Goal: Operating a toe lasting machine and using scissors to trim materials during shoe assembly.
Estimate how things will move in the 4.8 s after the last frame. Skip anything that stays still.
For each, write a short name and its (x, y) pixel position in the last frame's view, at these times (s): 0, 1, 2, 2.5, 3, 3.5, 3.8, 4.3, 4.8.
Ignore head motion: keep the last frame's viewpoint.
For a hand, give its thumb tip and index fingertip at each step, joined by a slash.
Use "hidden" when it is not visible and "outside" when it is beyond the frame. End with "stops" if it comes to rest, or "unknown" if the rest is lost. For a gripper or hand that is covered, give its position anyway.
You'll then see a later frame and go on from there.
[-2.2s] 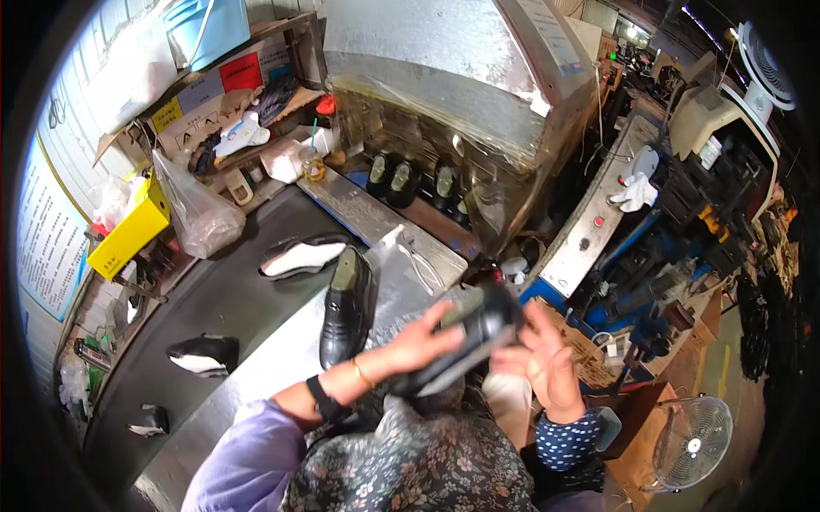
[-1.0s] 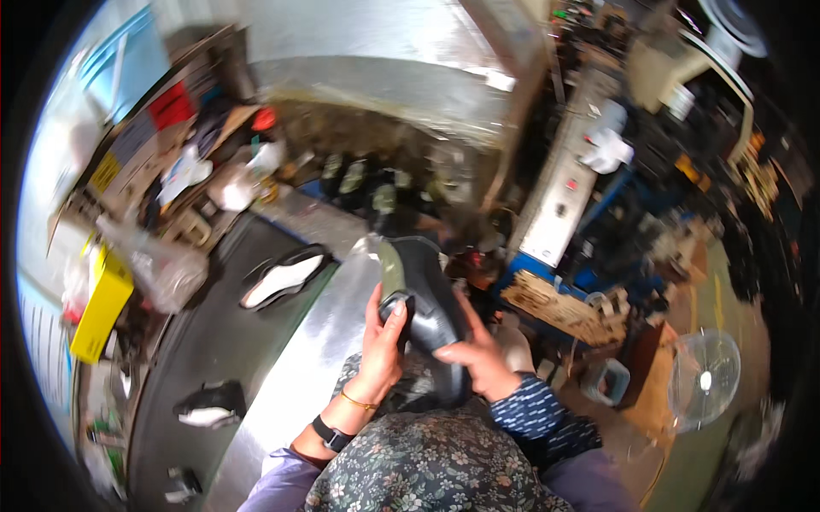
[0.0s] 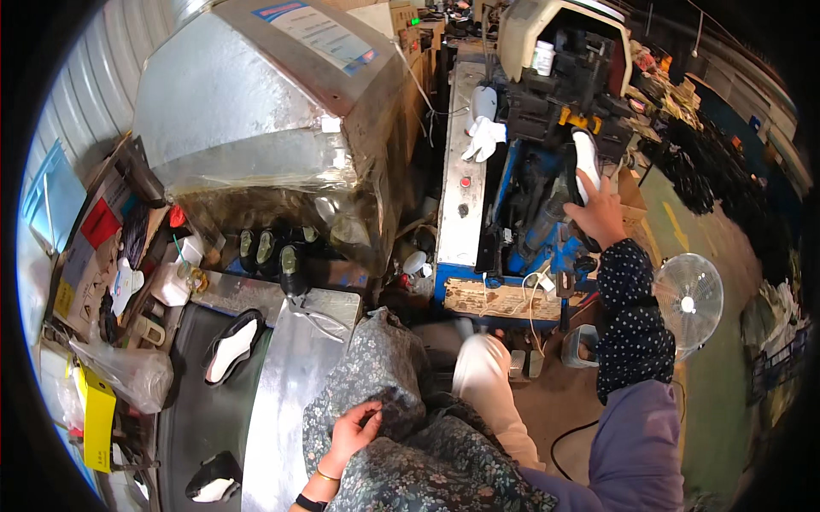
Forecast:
black leather shoe on a green last: (583, 173) (603, 198) stops
black leather shoe on a green last: (234, 347) (234, 342) (384, 404) (389, 394) (387, 405) (401, 403) (387, 416) (389, 408) (363, 398)
left hand: (377, 416)/(376, 406) (262, 334)/(249, 320) (347, 341)/(368, 346) (365, 365)/(355, 341) (370, 365)/(362, 347) (382, 356)/(367, 342) (362, 374)/(350, 359) (358, 360)/(359, 348) (348, 380)/(337, 369)
right hand: (573, 206)/(583, 170) (535, 211)/(528, 196) (361, 372)/(357, 353) (403, 388)/(414, 397) (393, 384)/(402, 386) (404, 377)/(413, 366) (420, 408)/(415, 403) (405, 402)/(403, 387) (372, 396)/(378, 375)

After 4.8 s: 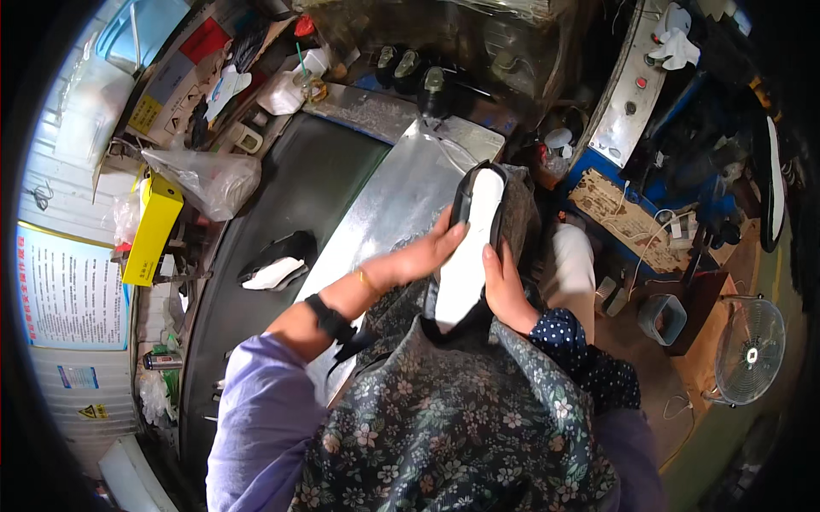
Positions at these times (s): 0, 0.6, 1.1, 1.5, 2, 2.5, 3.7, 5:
black leather shoe on a green last: (770, 182) (770, 182) (768, 145) (542, 184) (476, 313) (512, 148) (482, 98) (482, 98)
black leather shoe on a green last: (468, 250) (411, 228) (376, 232) (376, 232) (376, 232) (383, 228) (770, 149) hidden
black leather shoe on a green last: (277, 261) (277, 261) (277, 261) (277, 261) (277, 261) (277, 261) (277, 261) (301, 228)
left hand: (464, 221)/(453, 207) (409, 264)/(389, 237) (461, 281)/(457, 247) (516, 188)/(513, 165) (425, 246)/(406, 214) (397, 239)/(367, 212) (454, 282)/(457, 263) (294, 248)/(269, 239)
right hand: (485, 249)/(497, 230) (565, 186)/(559, 175) (756, 174)/(774, 148) (587, 232)/(618, 171) (532, 340)/(518, 297) (549, 162)/(540, 139) (756, 182)/(771, 149) (709, 188)/(716, 172)

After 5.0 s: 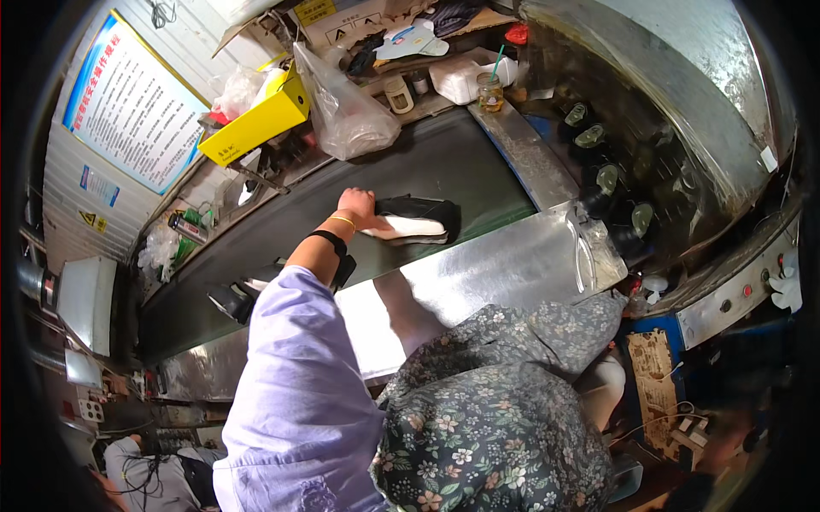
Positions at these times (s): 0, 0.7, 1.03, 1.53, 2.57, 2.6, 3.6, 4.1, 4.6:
black leather shoe on a green last: (407, 220) (583, 367) (564, 396) (550, 394) (548, 379) (548, 380) (541, 362) (517, 301) (485, 284)
left hand: (387, 230)/(368, 205) (537, 354)/(546, 312) (615, 316)/(617, 332) (590, 311)/(593, 325) (578, 345)/(590, 321) (578, 346)/(590, 322) (549, 351)/(543, 317) (492, 339)/(487, 285) (512, 359)/(525, 336)
right hand: (731, 414)/(744, 405) (622, 329)/(641, 312) (594, 364)/(608, 353) (581, 364)/(588, 346) (573, 374)/(579, 370) (575, 374)/(581, 370) (561, 374)/(583, 358) (647, 370)/(648, 352) unknown

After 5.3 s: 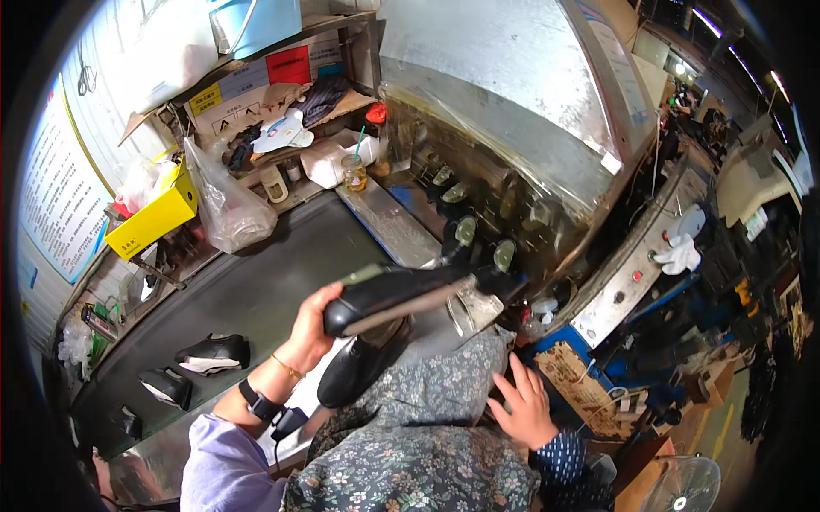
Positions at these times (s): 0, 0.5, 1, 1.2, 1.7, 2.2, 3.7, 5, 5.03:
black leather shoe on a green last: (397, 294) (399, 184) (412, 176) stops
black leather shoe on a green last: (360, 364) (360, 364) (360, 364) (360, 364) (360, 364) (360, 364) (377, 342) (733, 347) (732, 349)
left hand: (338, 284)/(348, 287) (396, 206)/(379, 180) (412, 301)/(418, 288) (437, 396)/(441, 370) (483, 435)/(501, 402) outside/(563, 461) (388, 344)/(366, 309) (453, 420)/(461, 413) (452, 419)/(460, 413)
right hand: (494, 405)/(497, 381) (500, 453)/(505, 440) (481, 425)/(477, 413) (509, 412)/(504, 402) (612, 437)/(607, 421) (516, 442)/(514, 426) (471, 413)/(469, 398) (702, 373)/(727, 350) (702, 372)/(727, 350)

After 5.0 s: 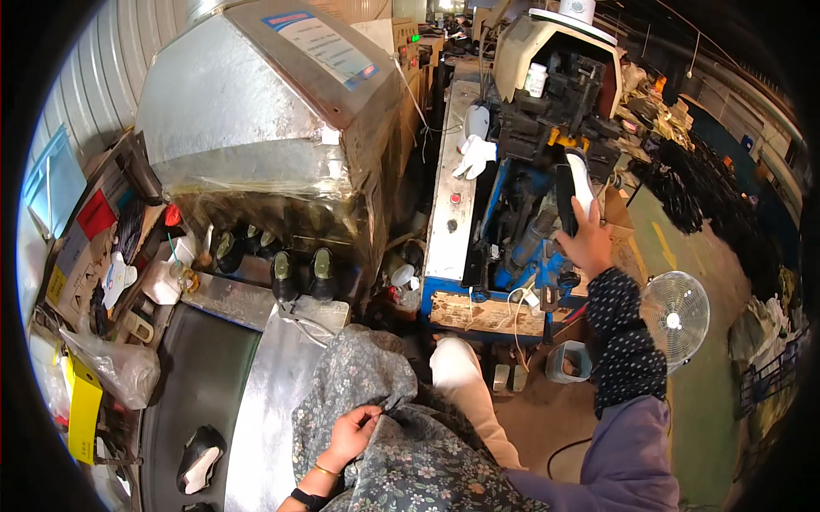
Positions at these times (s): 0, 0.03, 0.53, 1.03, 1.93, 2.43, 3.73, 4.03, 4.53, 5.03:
black leather shoe on a green last: (574, 192) (575, 193) (570, 174) (572, 181) (574, 195) stops
black leather shoe on a green last: (201, 460) (201, 460) (201, 460) (194, 455) (258, 404) (354, 412) (370, 412) (368, 416) (350, 413) (354, 402)
left hand: (375, 421)/(378, 412) (375, 420)/(378, 412) (346, 412)/(348, 405) (209, 471)/(178, 456) (277, 418)/(273, 402) (353, 380)/(332, 353) (359, 371)/(347, 352) (360, 371)/(347, 351) (313, 371)/(323, 378) (332, 405)/(327, 413)
right hand: (565, 233)/(576, 197) (564, 231)/(576, 197) (568, 208)/(576, 179) (535, 239)/(537, 224) (293, 355)/(290, 315) (342, 358)/(338, 346) (387, 400)/(385, 397) (392, 417)/(398, 405) (351, 408)/(365, 385) (359, 398)/(368, 382)

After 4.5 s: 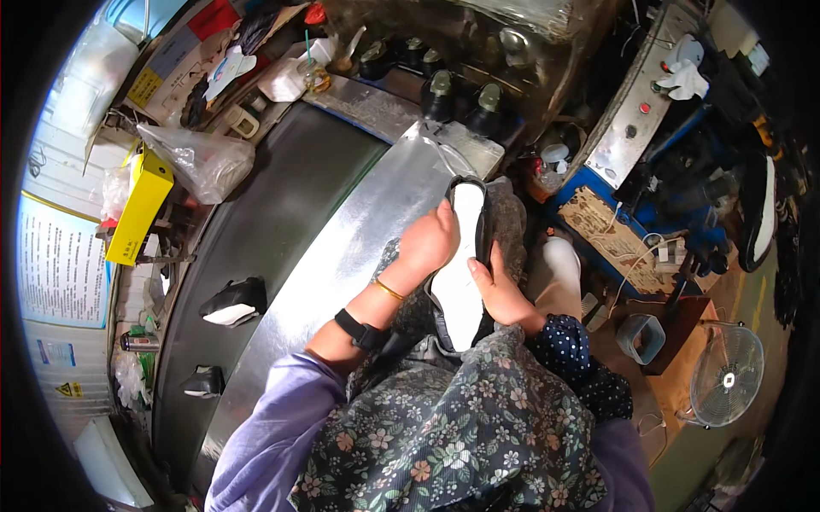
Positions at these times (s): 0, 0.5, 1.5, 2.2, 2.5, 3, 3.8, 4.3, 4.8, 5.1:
black leather shoe on a green last: (758, 211) (758, 211) (763, 187) (393, 130) (376, 77) (386, 70) stops
black leather shoe on a green last: (461, 265) (472, 255) (381, 221) (379, 243) (379, 243) (383, 239) (717, 174) (766, 180) (759, 180) (762, 164)
left hand: (447, 202)/(449, 215) (451, 248)/(437, 255) (395, 282)/(390, 256) (336, 142)/(348, 145) (380, 88)/(355, 75) (405, 203)/(381, 163) (493, 270)/(498, 241) (481, 288)/(487, 272) (482, 287)/(488, 272) (381, 254)/(382, 249)
right hand: (472, 260)/(492, 242) (486, 253)/(497, 240) (743, 212)/(770, 195) (483, 208)/(482, 162) (513, 248)/(513, 229) (530, 258)/(528, 249) (703, 233)/(734, 195) (749, 218)/(766, 183) (734, 205)/(754, 182) (747, 192)/(761, 171)

